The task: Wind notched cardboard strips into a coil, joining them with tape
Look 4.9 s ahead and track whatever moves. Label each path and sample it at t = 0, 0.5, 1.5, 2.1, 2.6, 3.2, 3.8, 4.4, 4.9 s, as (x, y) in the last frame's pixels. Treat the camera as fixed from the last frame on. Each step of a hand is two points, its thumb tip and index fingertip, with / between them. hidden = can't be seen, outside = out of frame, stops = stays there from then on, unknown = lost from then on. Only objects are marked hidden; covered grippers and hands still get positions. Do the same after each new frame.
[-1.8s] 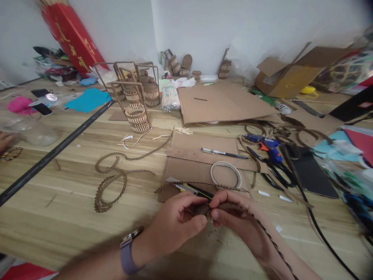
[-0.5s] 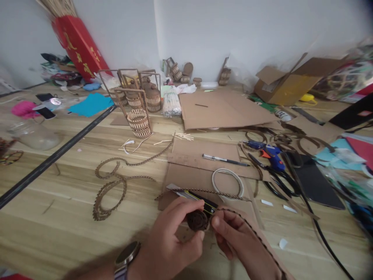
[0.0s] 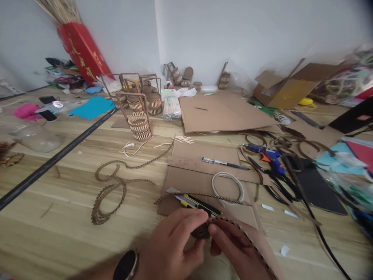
coiled notched cardboard strip: (201, 229) (203, 223) (203, 225) (204, 227) (212, 212) (205, 222) (205, 223) (201, 222) (206, 233)
left hand: (193, 233)/(206, 216) (204, 237)/(206, 203) (211, 243)/(208, 210) (211, 243)/(213, 216) (201, 221)/(195, 202) (198, 220)/(196, 220) (197, 222)/(199, 225) (194, 215)/(202, 216) (197, 242)/(216, 223)
right hand: (204, 223)/(201, 232) (208, 220)/(211, 249) (208, 220)/(216, 253) (206, 227)/(214, 248) (216, 213)/(207, 210) (204, 224)/(202, 231) (204, 223)/(206, 239) (201, 226)/(200, 233) (195, 246)/(209, 236)

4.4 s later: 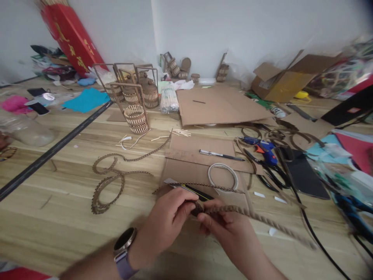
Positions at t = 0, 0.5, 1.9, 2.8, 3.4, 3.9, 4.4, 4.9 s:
coiled notched cardboard strip: (198, 208) (202, 218) (200, 220) (198, 229) (200, 221) (201, 222) (198, 208) (199, 205)
white tape roll: (223, 178) (223, 178) (222, 178) (199, 190) (193, 183) (197, 183) (218, 169) (220, 177)
small piece of white tape: hidden hidden hidden hidden hidden (252, 168) (219, 166) (211, 200)
left hand: (190, 203)/(198, 203) (193, 226)/(211, 209) (198, 231)/(211, 212) (202, 249)/(207, 218) (200, 230)/(206, 210) (205, 231)/(211, 212) (199, 213)/(206, 197) (200, 212)/(206, 195)
right hand: (197, 212)/(197, 218) (192, 229)/(205, 221) (229, 189)/(226, 191) (235, 194)/(219, 190) (216, 200)/(212, 203) (255, 175)/(248, 169) (227, 187)/(215, 171) (213, 200)/(211, 202)

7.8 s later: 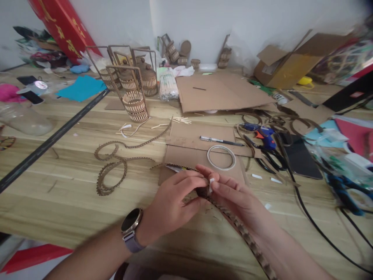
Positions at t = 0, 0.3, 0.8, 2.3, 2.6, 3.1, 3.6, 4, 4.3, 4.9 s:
coiled notched cardboard strip: (203, 190) (202, 190) (203, 190) (205, 196) (207, 199) (203, 195) (201, 191) (201, 190) (202, 190) (203, 193)
left hand: (208, 197)/(211, 191) (206, 195)/(209, 189) (206, 196)/(211, 189) (198, 199)/(200, 213) (202, 203)/(204, 216) (202, 198)/(212, 184) (202, 194)/(207, 183) (201, 193)/(206, 180) (201, 193)/(207, 181) (199, 193)/(209, 183)
right hand: (211, 180)/(208, 183) (213, 181)/(209, 184) (212, 180)/(208, 184) (210, 187)/(213, 178) (210, 185)/(210, 185) (205, 195)/(207, 190) (206, 189)/(208, 193) (208, 190)/(208, 194) (211, 189)/(208, 194) (209, 190)/(206, 196)

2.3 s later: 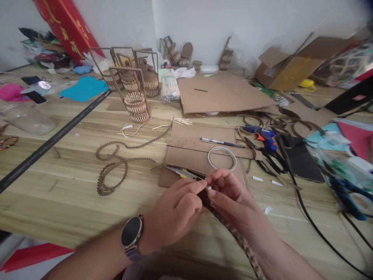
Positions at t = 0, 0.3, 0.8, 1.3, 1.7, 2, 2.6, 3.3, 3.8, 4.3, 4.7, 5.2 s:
coiled notched cardboard strip: (205, 198) (207, 201) (204, 197) (202, 193) (202, 191) (202, 191) (203, 194) (202, 192) (202, 193) (199, 191) (200, 192) (203, 194)
left hand: (199, 200)/(200, 214) (202, 205)/(205, 217) (203, 200)/(213, 186) (203, 195)/(208, 184) (201, 194)/(206, 182) (202, 195)/(208, 182) (200, 194)/(209, 185) (202, 196)/(206, 183) (199, 194)/(208, 184) (193, 195)/(205, 175) (193, 196)/(206, 176) (202, 199)/(211, 181)
right hand: (211, 189)/(214, 180) (210, 187)/(211, 187) (206, 197)/(208, 192) (207, 191)/(209, 194) (208, 191)/(209, 196) (211, 190)/(209, 195) (210, 192)/(206, 198) (211, 190)/(208, 196) (212, 190)/(211, 198) (212, 193)/(205, 196) (212, 190)/(209, 197) (215, 187)/(216, 198)

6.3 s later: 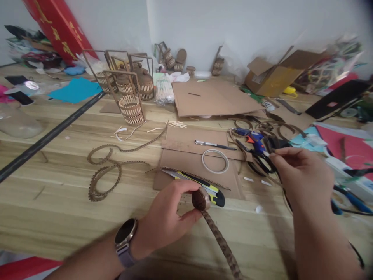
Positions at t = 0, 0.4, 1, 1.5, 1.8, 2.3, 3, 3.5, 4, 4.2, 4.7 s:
coiled notched cardboard strip: (200, 200) (195, 192) (190, 183) (197, 187) (190, 183) (188, 181) (199, 202) (199, 201) (194, 194) (193, 195) (198, 187)
left hand: (194, 206)/(199, 188) (190, 201)/(192, 182) (189, 191)/(185, 172) (200, 189)/(199, 185) (193, 180)/(193, 183) (193, 180)/(194, 186) (202, 202)/(201, 209) (201, 205)/(201, 209) (193, 197)/(194, 203) (191, 199)/(196, 203) (196, 189)/(201, 188)
right hand: (271, 154)/(275, 156) (270, 151)/(261, 148) (189, 201)/(189, 191) (200, 191)/(198, 198) (203, 194)/(204, 194) (209, 199)/(209, 203) (208, 203)/(207, 201) (202, 200)/(204, 203) (201, 196)/(194, 196) (200, 196)/(193, 197) (204, 188)/(203, 195)

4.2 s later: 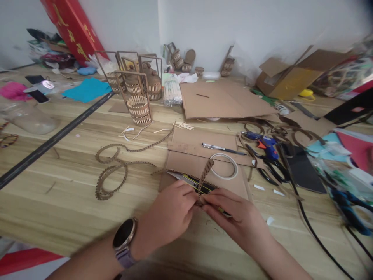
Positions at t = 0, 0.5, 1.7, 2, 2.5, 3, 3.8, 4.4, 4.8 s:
coiled notched cardboard strip: (199, 201) (205, 194) (205, 195) (204, 198) (205, 194) (204, 198) stops
left hand: (197, 205)/(202, 209) (204, 195)/(209, 195) (204, 199)/(206, 203) (198, 201)/(206, 204) (204, 196)/(209, 189) (198, 202)/(205, 203) (199, 198)/(207, 195) (202, 195)/(208, 190) (201, 198)/(206, 193)
right hand: (207, 203)/(200, 204) (212, 195)/(211, 202) (212, 196)/(211, 205) (210, 200)/(204, 202) (213, 195)/(209, 196) (210, 200)/(203, 201) (210, 198)/(208, 205) (213, 197)/(212, 204) (211, 200)/(208, 204)

